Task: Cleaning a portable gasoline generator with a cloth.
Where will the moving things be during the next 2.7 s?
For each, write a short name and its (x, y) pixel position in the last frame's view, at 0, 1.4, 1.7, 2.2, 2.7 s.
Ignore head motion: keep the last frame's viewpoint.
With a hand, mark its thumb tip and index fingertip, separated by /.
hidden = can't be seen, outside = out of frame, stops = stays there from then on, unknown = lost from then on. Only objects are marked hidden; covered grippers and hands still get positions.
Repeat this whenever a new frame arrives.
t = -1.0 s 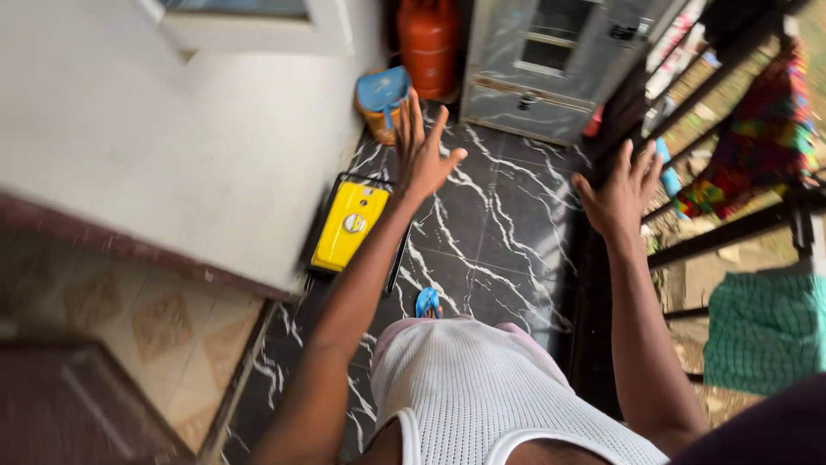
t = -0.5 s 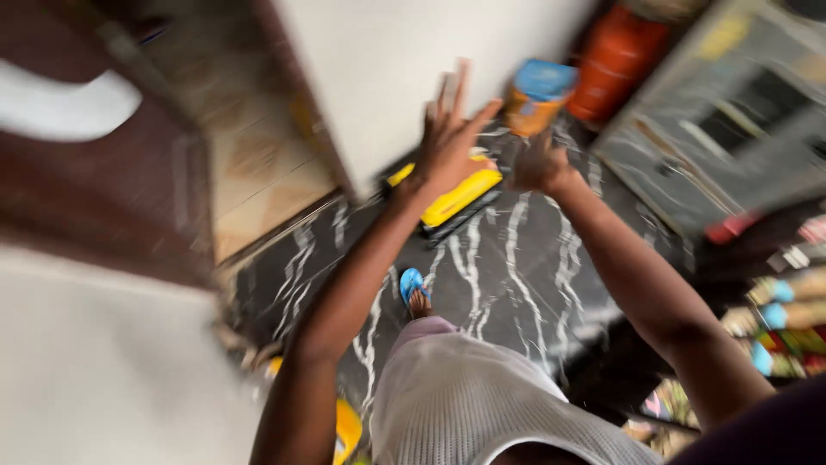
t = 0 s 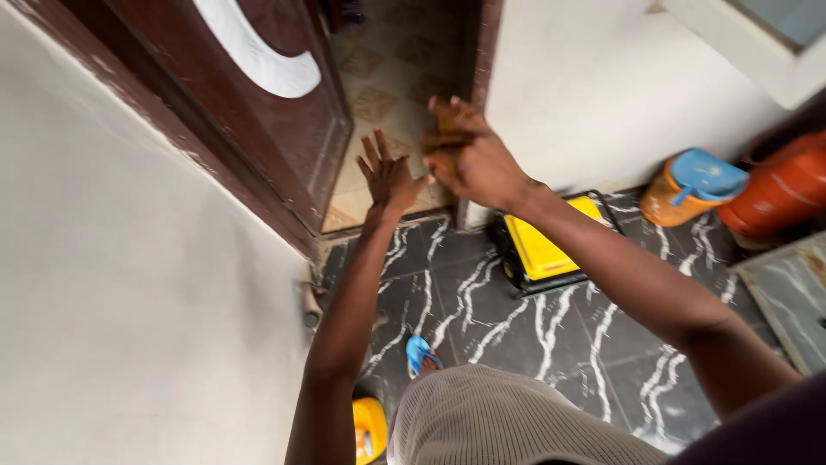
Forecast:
left hand: (435, 180)/(407, 145) (322, 40)/(293, 29) (313, 14)/outside outside outside
right hand: (438, 160)/(435, 138) (380, 36)/(373, 13) outside outside outside

